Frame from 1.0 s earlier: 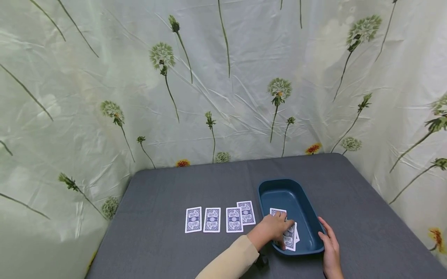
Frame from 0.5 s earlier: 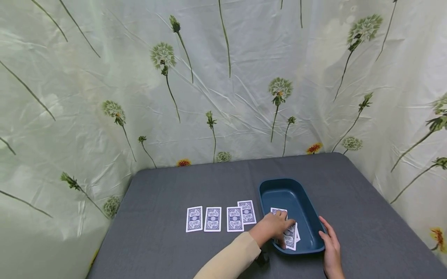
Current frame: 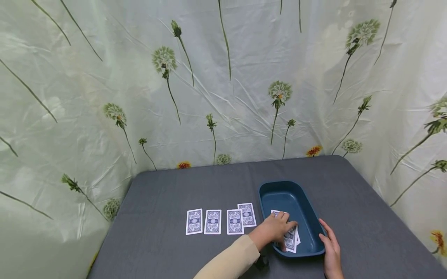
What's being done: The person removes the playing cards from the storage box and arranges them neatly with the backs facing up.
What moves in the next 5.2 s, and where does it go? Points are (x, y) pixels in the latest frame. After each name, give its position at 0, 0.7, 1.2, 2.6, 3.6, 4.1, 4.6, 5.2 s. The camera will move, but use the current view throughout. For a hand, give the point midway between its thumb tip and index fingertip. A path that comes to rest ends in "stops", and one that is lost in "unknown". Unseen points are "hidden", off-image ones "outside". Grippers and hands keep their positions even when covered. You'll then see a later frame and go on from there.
blue-backed playing card: (289, 238) (289, 239) (292, 240) (291, 225) (175, 221) (175, 224) stops
left hand: (292, 240) (292, 240) (293, 240) (297, 230) (173, 221) (174, 227) (175, 226) (215, 200)

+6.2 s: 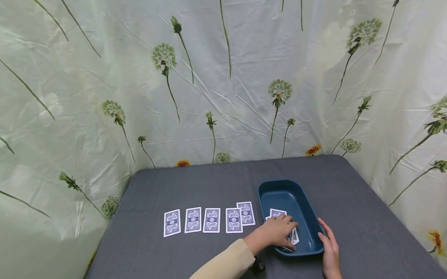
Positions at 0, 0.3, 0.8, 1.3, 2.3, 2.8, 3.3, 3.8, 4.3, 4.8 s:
blue-backed playing card: (286, 239) (287, 239) (287, 240) (288, 239) (292, 236) (292, 222) (262, 214) (251, 242) (252, 251) (254, 251)
left hand: (297, 239) (292, 243) (289, 240) (289, 240) (297, 242) (297, 226) (264, 213) (253, 242) (255, 257) (256, 257)

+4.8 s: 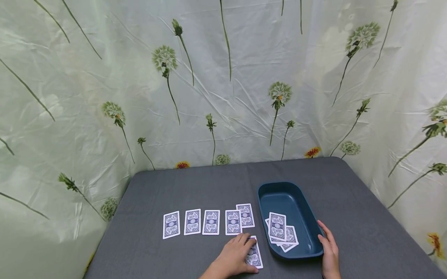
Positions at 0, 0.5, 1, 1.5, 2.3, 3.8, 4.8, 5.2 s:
blue-backed playing card: (254, 253) (252, 253) (252, 255) (246, 242) stops
blue-backed playing card: (277, 226) (277, 226) (277, 226) (277, 226) (276, 222) (283, 232) stops
left hand: (256, 259) (256, 259) (262, 248) (271, 235) (297, 239) (288, 238) stops

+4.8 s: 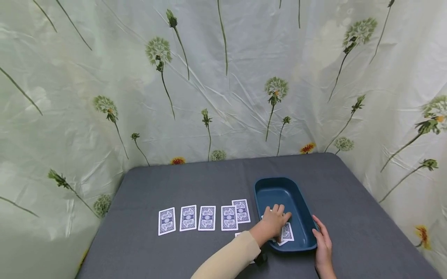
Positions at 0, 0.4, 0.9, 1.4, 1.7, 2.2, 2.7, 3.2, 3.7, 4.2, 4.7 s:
blue-backed playing card: (279, 229) (280, 230) (283, 233) (282, 236) (281, 237) (286, 236) (277, 217) (231, 220) (222, 253) (226, 255) (225, 251)
left hand: (285, 231) (286, 233) (287, 236) (282, 236) (284, 234) (288, 238) (281, 216) (235, 220) (225, 259) (230, 260) (259, 236)

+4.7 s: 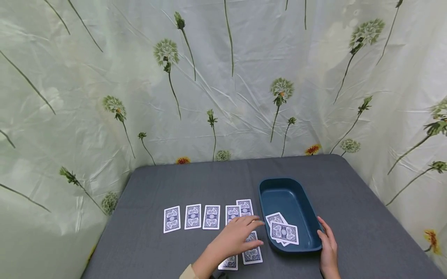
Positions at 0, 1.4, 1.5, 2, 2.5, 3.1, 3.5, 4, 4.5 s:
blue-backed playing card: (284, 232) (291, 236) (291, 236) (290, 236) (293, 237) (298, 238) (298, 240) (300, 239) (294, 216)
left hand: (263, 235) (284, 234) (284, 234) (285, 234) (288, 233) (291, 231) (293, 237) (300, 243) (297, 219)

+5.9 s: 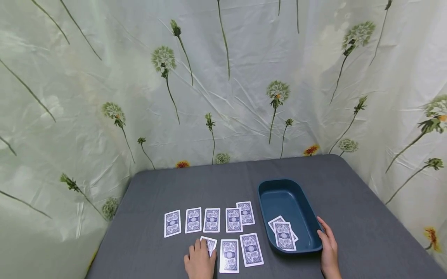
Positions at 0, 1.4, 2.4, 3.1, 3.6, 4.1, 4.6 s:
blue-backed playing card: (284, 236) (284, 236) (286, 241) (287, 241) (287, 241) (291, 240) (293, 238)
left hand: (208, 248) (289, 229) (291, 239) (291, 237) (290, 238) (296, 241) (296, 237)

